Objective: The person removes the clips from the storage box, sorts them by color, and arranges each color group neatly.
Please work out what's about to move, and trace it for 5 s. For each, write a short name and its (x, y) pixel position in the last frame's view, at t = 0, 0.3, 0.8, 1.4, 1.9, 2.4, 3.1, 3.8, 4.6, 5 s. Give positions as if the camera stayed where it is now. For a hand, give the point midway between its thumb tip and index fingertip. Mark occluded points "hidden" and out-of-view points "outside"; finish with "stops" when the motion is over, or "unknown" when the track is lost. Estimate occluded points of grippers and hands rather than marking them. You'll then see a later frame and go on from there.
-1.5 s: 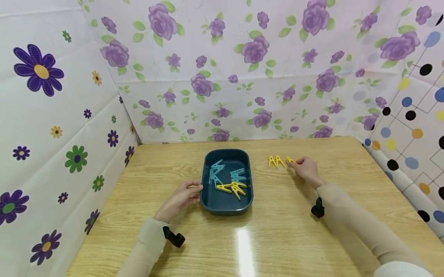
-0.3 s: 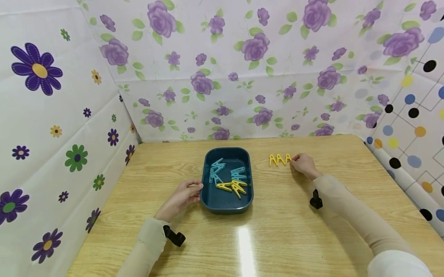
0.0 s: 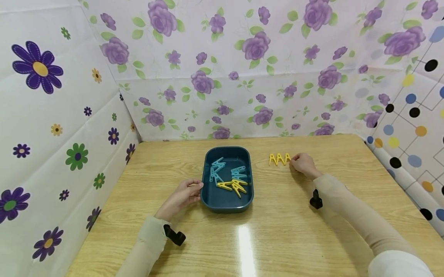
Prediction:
yellow clothes clip: (238, 189) (238, 189) (238, 189) (238, 189) (238, 189) (238, 189) (238, 189) (240, 192) (232, 186) (227, 181)
right hand: (287, 160) (288, 156) (276, 150) (260, 156) (245, 163) (233, 172) (231, 183) (231, 188) (234, 186) (227, 181)

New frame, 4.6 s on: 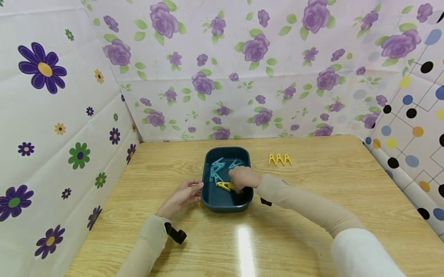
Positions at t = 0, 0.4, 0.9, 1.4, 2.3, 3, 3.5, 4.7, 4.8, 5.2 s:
yellow clothes clip: (232, 186) (227, 181) (235, 171) (241, 169) (250, 167) (260, 164) (267, 163) (283, 159) (284, 159) (291, 157)
right hand: (234, 186) (227, 181) (232, 172) (237, 170) (246, 167) (255, 164) (261, 163) (277, 159) (278, 159) (285, 158)

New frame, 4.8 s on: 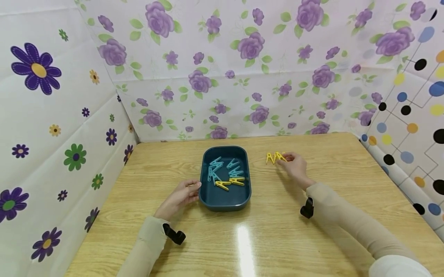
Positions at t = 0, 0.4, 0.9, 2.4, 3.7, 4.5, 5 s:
yellow clothes clip: (281, 157) (288, 155) (292, 155) hidden (292, 158) stops
right hand: (276, 158) (283, 156) (288, 157) (282, 147) (244, 155) (224, 160) (229, 173)

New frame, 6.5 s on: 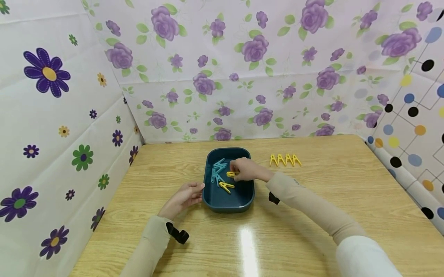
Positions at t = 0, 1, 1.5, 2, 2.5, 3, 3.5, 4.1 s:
yellow clothes clip: (233, 175) (244, 162) (256, 159) (264, 160) (267, 165) (272, 171) (285, 166) (297, 160)
right hand: (231, 175) (239, 163) (250, 160) (258, 161) (262, 166) (268, 172) (280, 167) (293, 161)

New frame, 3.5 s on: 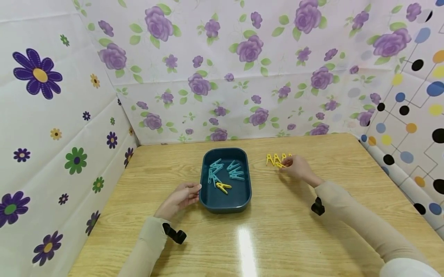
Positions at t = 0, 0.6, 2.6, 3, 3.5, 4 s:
yellow clothes clip: (281, 165) (293, 159) (299, 158) stops
right hand: (276, 167) (288, 161) (299, 152) (286, 148) (270, 149) (260, 152)

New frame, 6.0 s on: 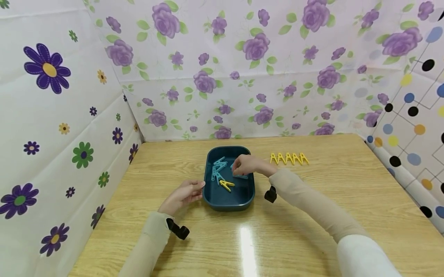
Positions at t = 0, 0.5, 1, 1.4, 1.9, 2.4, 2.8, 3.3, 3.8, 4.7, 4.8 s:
yellow clothes clip: (227, 185) (227, 185) (227, 185) (227, 184) (227, 186) (227, 181) (225, 173) (233, 166) (248, 162) (264, 159) (266, 159)
right hand: (230, 172) (223, 178) (222, 180) (224, 182) (228, 185) (228, 181) (226, 174) (233, 168) (246, 164) (262, 161) (264, 161)

